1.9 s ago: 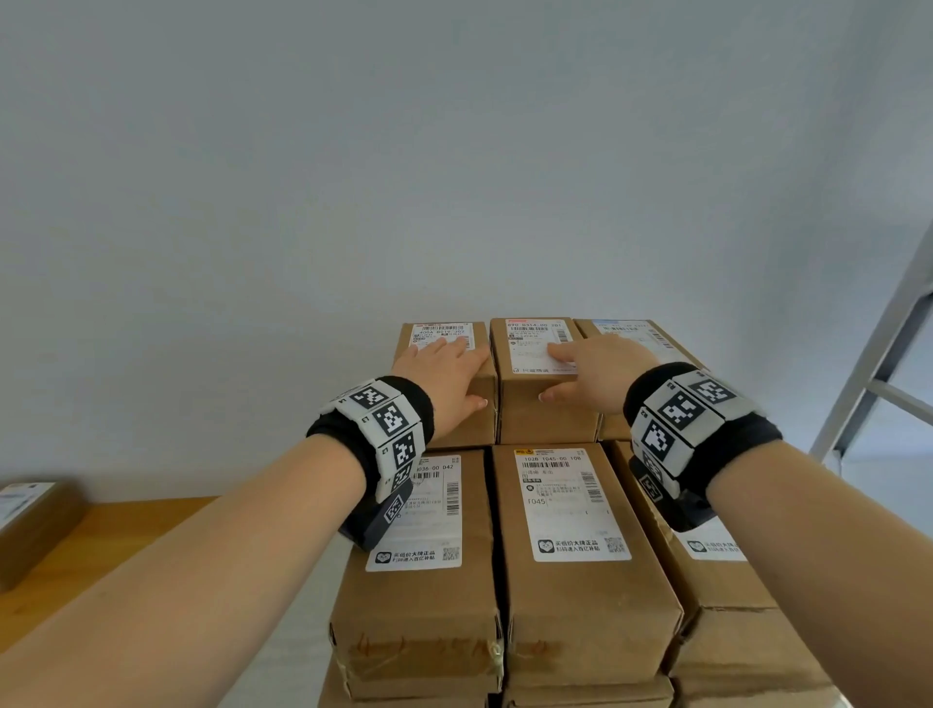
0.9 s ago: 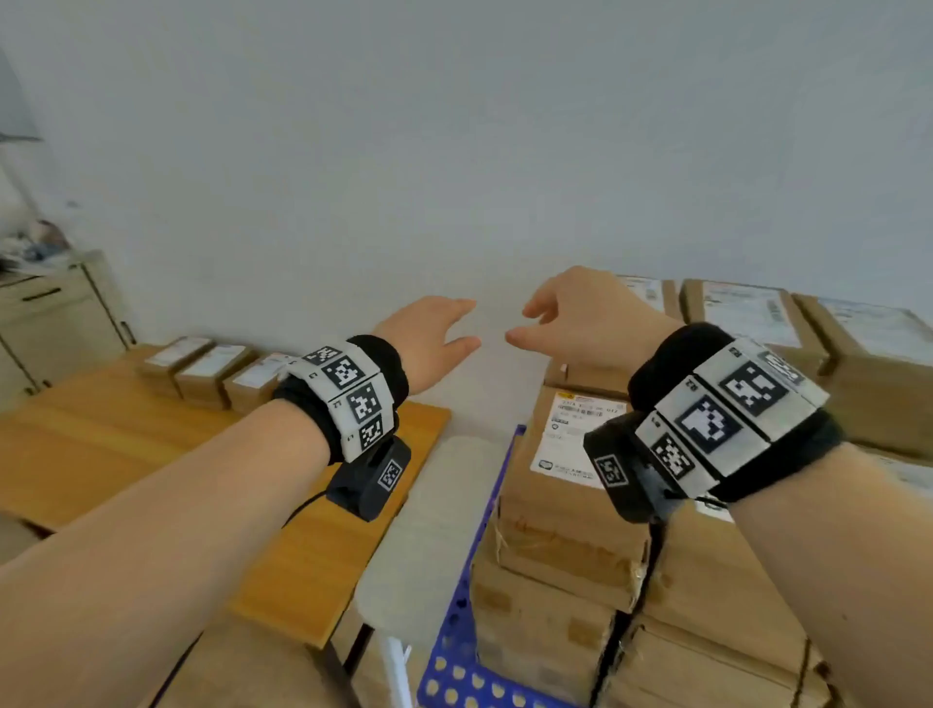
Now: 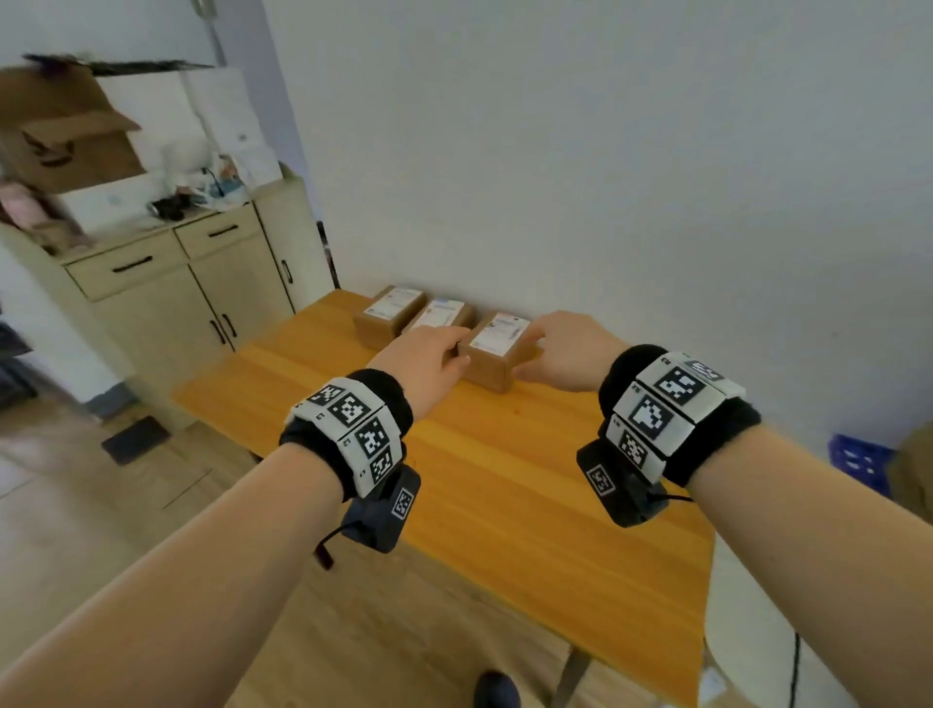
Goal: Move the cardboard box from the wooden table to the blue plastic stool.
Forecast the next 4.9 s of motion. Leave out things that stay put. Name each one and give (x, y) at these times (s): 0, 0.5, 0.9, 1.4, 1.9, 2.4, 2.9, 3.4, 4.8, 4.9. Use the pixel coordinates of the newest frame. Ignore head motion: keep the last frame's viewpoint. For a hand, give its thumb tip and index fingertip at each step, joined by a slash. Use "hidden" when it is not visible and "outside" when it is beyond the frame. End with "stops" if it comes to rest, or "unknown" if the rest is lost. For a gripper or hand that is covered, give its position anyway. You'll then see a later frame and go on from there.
cardboard box with red-marked label: (499, 349) (499, 349) (501, 345) (502, 363) (526, 417) (551, 487) (863, 697) hidden hidden hidden
left hand: (467, 349)/(469, 324) (461, 325)/(463, 308) (465, 337)/(472, 317) (475, 383)/(487, 339) (496, 444)/(505, 388) (520, 550)/(523, 457) outside/(811, 628) unknown
right hand: (507, 363)/(521, 346) (485, 350)/(498, 322) (477, 360)/(494, 324) (482, 385)/(494, 346) (516, 449)/(519, 403) (542, 557)/(558, 483) outside unknown

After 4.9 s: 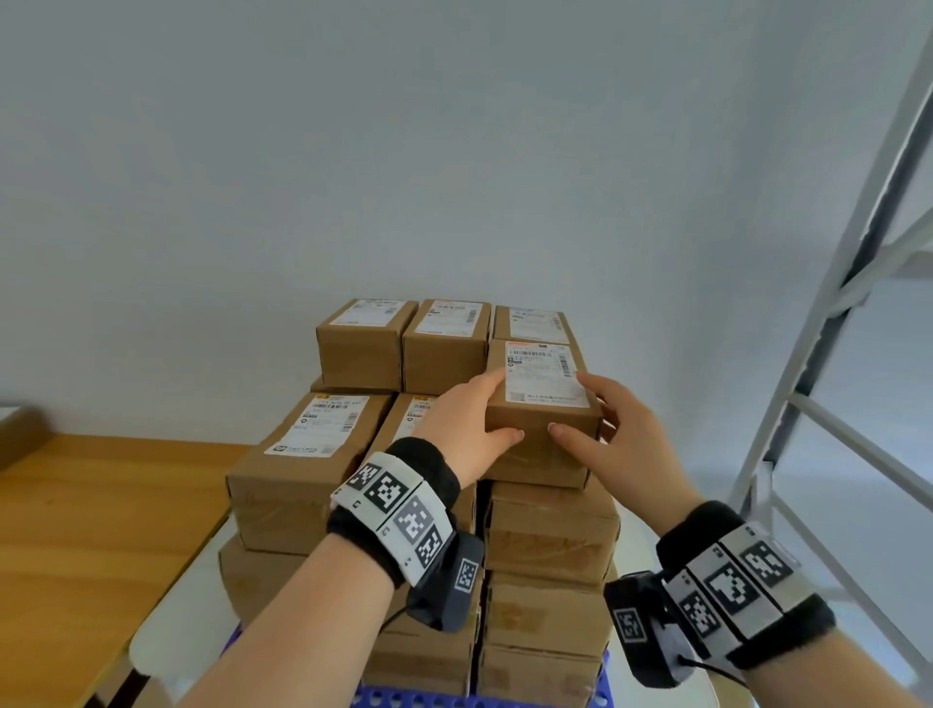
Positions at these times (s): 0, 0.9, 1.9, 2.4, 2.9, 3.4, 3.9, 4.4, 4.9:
cardboard box with blue-marked label: (19, 434) (19, 434) (19, 434) (19, 434) (19, 434) (19, 434) (19, 434) (19, 434) (12, 453)
left hand: (523, 426)/(507, 360) (523, 414)/(512, 355) (521, 410)/(513, 355) (354, 458)/(367, 424) outside outside outside outside outside
right hand: (550, 422)/(573, 368) (568, 396)/(574, 372) (580, 392)/(581, 366) (424, 446)/(406, 434) outside outside outside outside outside

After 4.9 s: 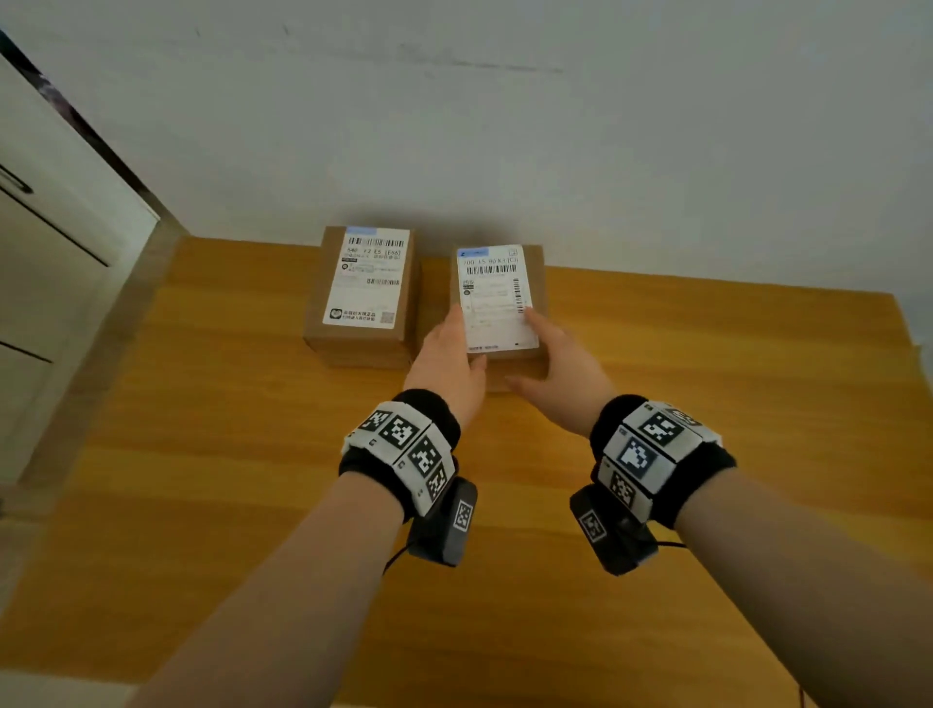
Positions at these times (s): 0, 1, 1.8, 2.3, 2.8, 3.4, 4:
cardboard box with blue-marked label: (499, 312) outside hidden outside outside outside outside

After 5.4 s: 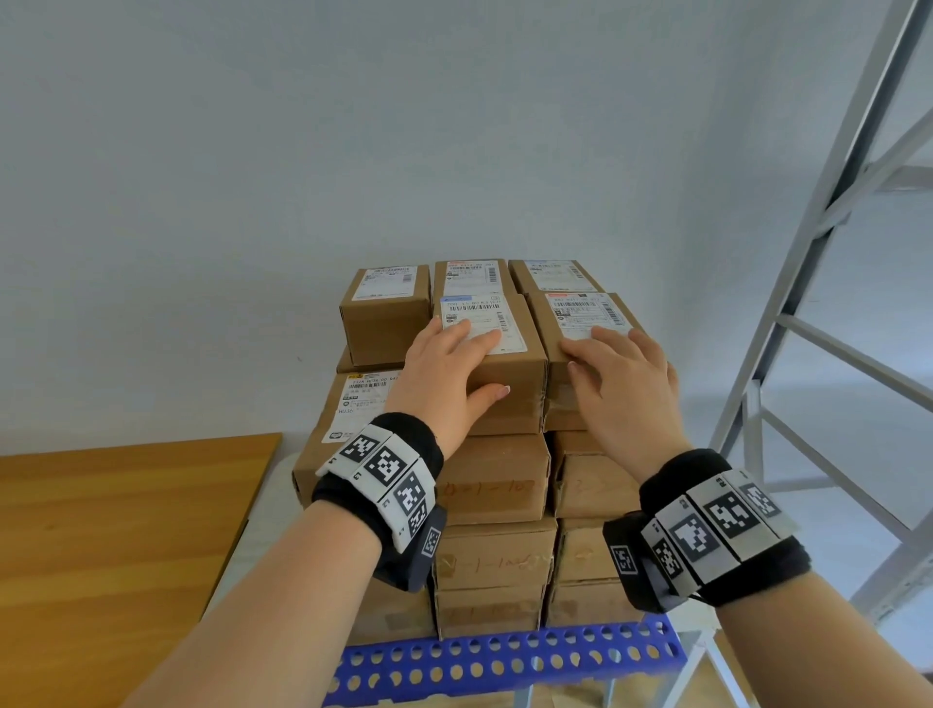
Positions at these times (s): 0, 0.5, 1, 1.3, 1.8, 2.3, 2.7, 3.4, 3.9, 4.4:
left hand: (504, 378)/(494, 323) (504, 374)/(492, 315) (519, 364)/(517, 324) (521, 369)/(519, 328) (416, 383)/(428, 350) outside outside outside outside outside
right hand: (574, 356)/(561, 334) (571, 356)/(559, 336) (578, 350)/(558, 331) (579, 362)/(555, 350) (484, 395)/(458, 376) (47, 505)/(21, 504) outside outside outside outside

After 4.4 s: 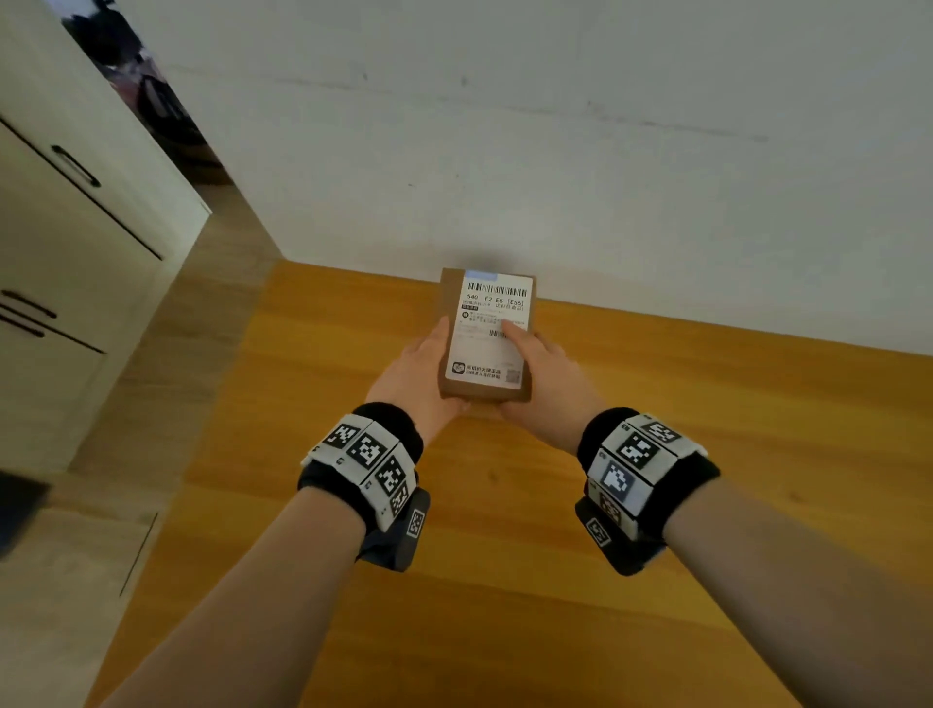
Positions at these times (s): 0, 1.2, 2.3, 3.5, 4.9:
cardboard box with black-logo label: (487, 334) outside hidden hidden hidden

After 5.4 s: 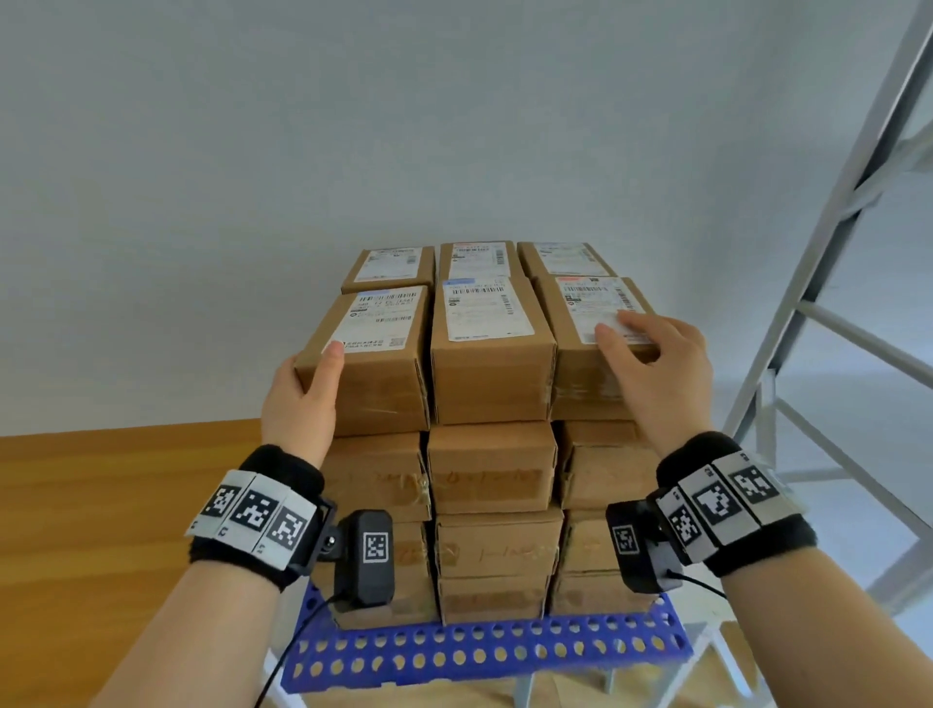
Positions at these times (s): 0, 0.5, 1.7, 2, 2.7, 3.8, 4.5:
left hand: (334, 339)/(316, 347) (334, 340)/(314, 355) (332, 332)/(317, 355) (338, 430)/(287, 419) (338, 445)/(299, 430) (336, 524)/(299, 507) (360, 582)/(320, 563)
right hand: (604, 328)/(623, 308) (601, 332)/(629, 308) (594, 353)/(638, 294) (623, 451)/(668, 390) (636, 451)/(656, 401) (630, 521)/(667, 483) (618, 597)/(671, 546)

